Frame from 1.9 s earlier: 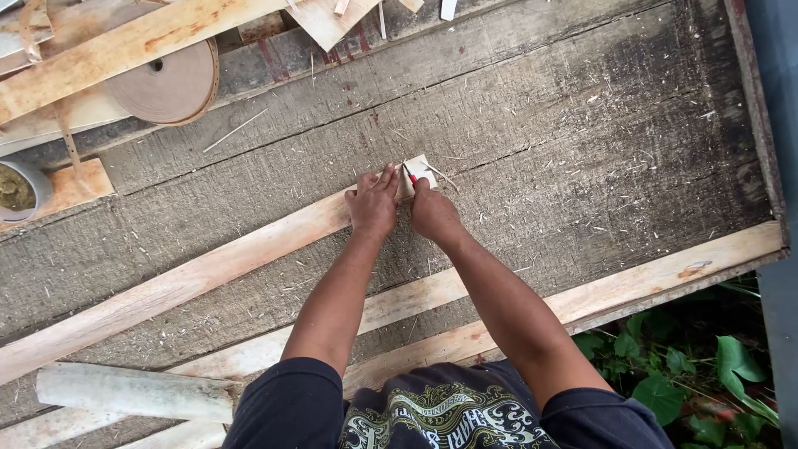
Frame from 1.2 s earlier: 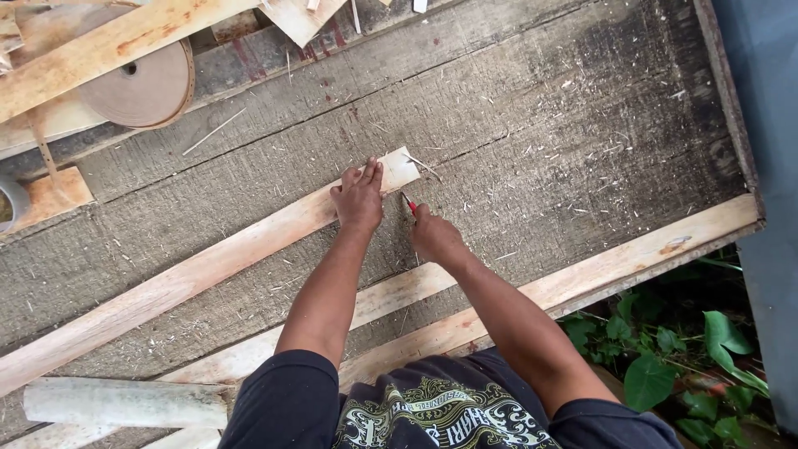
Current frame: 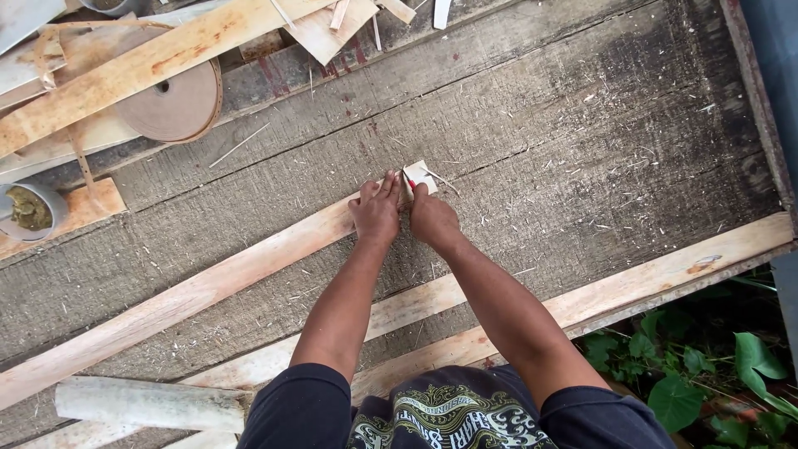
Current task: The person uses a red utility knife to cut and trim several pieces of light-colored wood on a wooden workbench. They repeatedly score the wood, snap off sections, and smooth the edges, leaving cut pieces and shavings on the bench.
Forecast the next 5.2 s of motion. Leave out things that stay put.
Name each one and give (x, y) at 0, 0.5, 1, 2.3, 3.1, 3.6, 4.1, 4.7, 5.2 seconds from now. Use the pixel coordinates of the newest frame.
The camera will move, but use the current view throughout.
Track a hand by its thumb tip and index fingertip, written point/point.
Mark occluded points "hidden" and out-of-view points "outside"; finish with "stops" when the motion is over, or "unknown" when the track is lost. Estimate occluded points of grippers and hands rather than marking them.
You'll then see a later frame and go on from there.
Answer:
red utility knife: (411, 183) (424, 212) (447, 246) (431, 46) (422, 175) (452, 205) (527, 224) (531, 240) (565, 217)
long orange-tinted wood strip with dark knots: (206, 289) (202, 291) (206, 296) (193, 284) (191, 308) (161, 364) (195, 389) (202, 375) (257, 329)
small rectangular wood offcut: hidden (425, 180) (441, 214) (402, 44) outside stops
left hand: (397, 212)/(397, 182) (398, 211)/(396, 183) (399, 209)/(400, 186) (369, 123)/(357, 107) (354, 227)/(342, 214) (371, 234)/(366, 236) (318, 303)/(305, 274) (285, 294)/(256, 312) (326, 277)/(322, 277)
right hand: (411, 210)/(417, 205) (428, 237)/(428, 234) (443, 266)/(453, 257) (416, 21)/(421, 25) (404, 207)/(414, 193) (427, 217)/(436, 208) (511, 215)/(526, 213) (518, 230)/(528, 230) (556, 205)/(566, 206)

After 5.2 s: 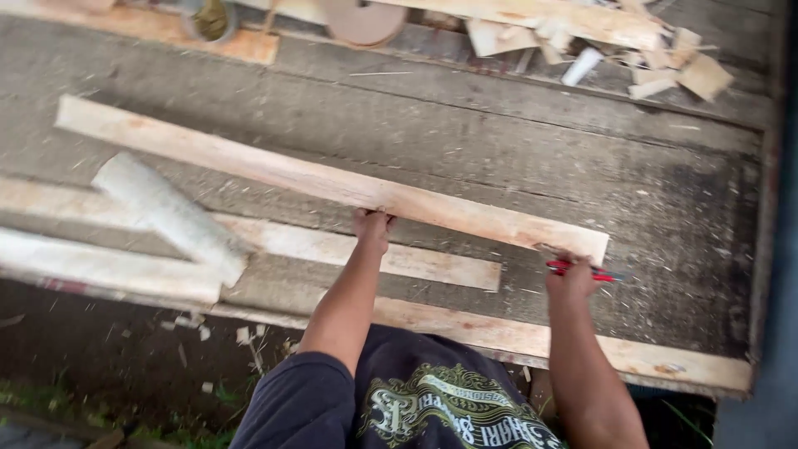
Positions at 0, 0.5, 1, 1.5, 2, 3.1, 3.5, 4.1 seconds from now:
red utility knife: (586, 271) (619, 258) (671, 198) (693, 127) (675, 124) (658, 140) (648, 143) (507, 134)
long orange-tinted wood strip with dark knots: (343, 187) (479, 174) (534, 139) (565, 100) (579, 100) (583, 90) (575, 88) (532, 78)
left hand: (383, 206)/(377, 206) (509, 200)/(495, 198) (545, 169)/(532, 167) (561, 140)/(549, 142) (565, 136)/(555, 139) (583, 127)/(573, 136) (530, 134)/(508, 115) (449, 128)/(426, 101)
right hand: (585, 257)/(591, 263) (622, 241)/(623, 246) (657, 190)/(660, 190) (691, 136)/(697, 128) (684, 139)/(686, 131) (670, 153)/(668, 132) (653, 157)/(660, 127) (523, 148)/(512, 115)

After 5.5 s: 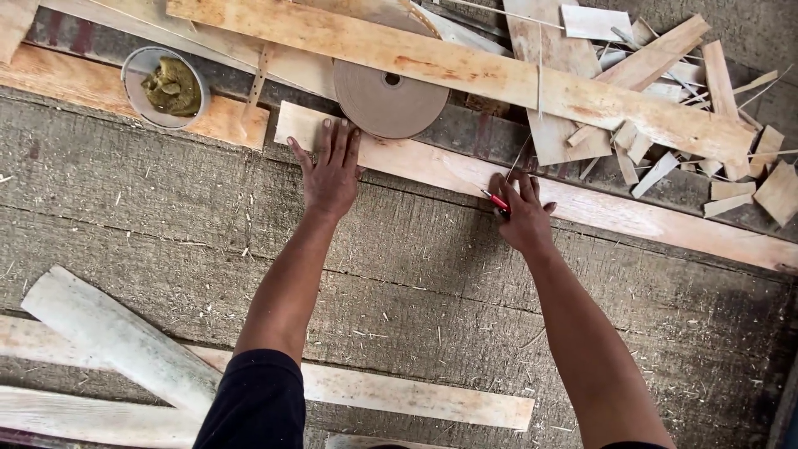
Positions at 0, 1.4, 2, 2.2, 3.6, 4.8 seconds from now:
red utility knife: (497, 201) (500, 196) (502, 206) (495, 219) (517, 354) (504, 345)
long orange-tinted wood strip with dark knots: (505, 183) (545, 195) (522, 198) (519, 237) (489, 330) (451, 331)
left hand: (358, 163)/(358, 128) (364, 167)/(356, 132) (366, 181)/(354, 144) (353, 209)/(343, 174) (445, 348)/(407, 323) (447, 372)/(409, 348)
right hand: (494, 216)/(499, 181) (496, 209)/(499, 173) (501, 220)/(510, 182) (500, 234)/(501, 207) (538, 365)/(526, 330) (510, 361)/(505, 340)

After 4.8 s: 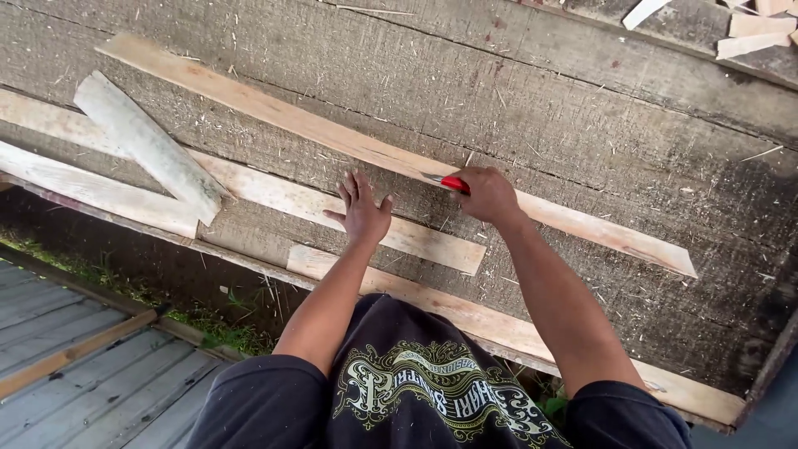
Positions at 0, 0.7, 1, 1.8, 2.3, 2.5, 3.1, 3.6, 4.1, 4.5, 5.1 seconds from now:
red utility knife: (451, 183) (479, 173) (492, 167) (499, 169) (500, 168) (500, 168) (496, 158) (490, 182) (489, 182) (480, 167) (569, 115)
long orange-tinted wood strip with dark knots: (399, 161) (415, 124) (406, 120) (405, 119) (400, 118) (405, 122) (401, 117) (408, 146) (401, 137) (410, 123) (488, 87)
left hand: (390, 198)/(358, 171) (393, 192)/(371, 158) (408, 188)/(392, 152) (422, 159)/(414, 120) (423, 157)/(415, 118) (424, 161)/(416, 119) (421, 166)/(411, 127) (413, 186)/(392, 140) (411, 184)/(393, 138) (397, 155)/(386, 110) (397, 100)/(406, 50)
right hand: (455, 198)/(454, 179) (487, 193)/(491, 152) (501, 189)/(508, 153) (509, 188)/(516, 152) (505, 189)/(514, 152) (507, 187)/(515, 153) (500, 180)/(517, 146) (505, 200)/(511, 177) (503, 202)/(512, 168) (501, 180)/(493, 135) (583, 146)/(593, 97)

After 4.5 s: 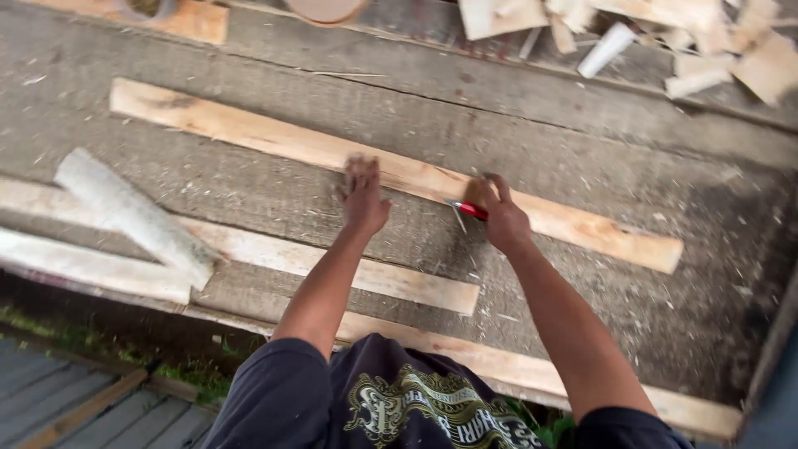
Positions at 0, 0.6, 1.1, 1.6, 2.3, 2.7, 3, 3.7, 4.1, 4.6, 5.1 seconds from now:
red utility knife: (471, 210) (549, 155) (522, 129) (580, 100) (559, 109) (535, 104) (540, 109) (578, 104) (579, 104) (583, 96) (557, 133)
long orange-tinted wood strip with dark knots: (399, 172) (470, 134) (491, 118) (533, 84) (501, 79) (492, 74) (493, 76) (516, 81) (521, 85) (522, 85) (501, 129)
left hand: (388, 201)/(375, 160) (385, 150)/(389, 104) (394, 127)/(404, 91) (438, 91)/(444, 58) (426, 86)/(431, 61) (410, 77)/(414, 52) (417, 79)/(412, 52) (420, 81)/(417, 49) (416, 86)/(415, 59) (422, 93)/(419, 53) (406, 117)/(405, 77)
right hand: (493, 221)/(481, 179) (566, 183)/(570, 137) (540, 148)/(535, 104) (595, 127)/(587, 87) (565, 127)/(570, 94) (532, 120)/(544, 94) (533, 117)/(544, 95) (566, 115)/(585, 86) (570, 116)/(583, 87) (576, 109)/(590, 86) (560, 151)/(571, 136)

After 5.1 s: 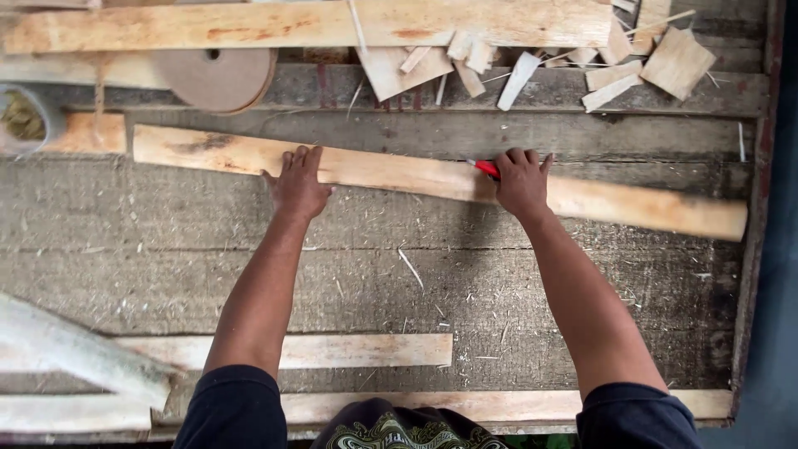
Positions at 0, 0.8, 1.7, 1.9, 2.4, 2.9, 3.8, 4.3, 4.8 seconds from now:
red utility knife: (486, 167) (431, 245) (375, 280) (334, 303) (359, 357) (374, 362) (409, 281) (387, 280) (404, 267)
long orange-tinted wood strip with dark knots: (430, 177) (394, 263) (343, 308) (305, 322) (323, 320) stops
long pale whitish wood strip: (199, 352) (199, 352) (199, 352) (199, 352) (191, 347) (170, 360) (228, 263) (259, 258) (272, 250)
left hand: (331, 189)/(320, 150) (346, 280)/(322, 240) (321, 333)/(282, 321) (300, 347)/(259, 343) (299, 366)/(264, 363) (269, 397)/(248, 387) (314, 308)/(292, 286) (309, 289)/(300, 250) (302, 275)/(306, 243)
right hand: (494, 184)/(500, 168) (437, 257)/(442, 246) (378, 304)/(383, 288) (335, 312)/(332, 296) (375, 376)/(370, 344) (387, 368)/(383, 359) (419, 298)/(414, 256) (410, 293)/(388, 253) (429, 276)/(411, 253)

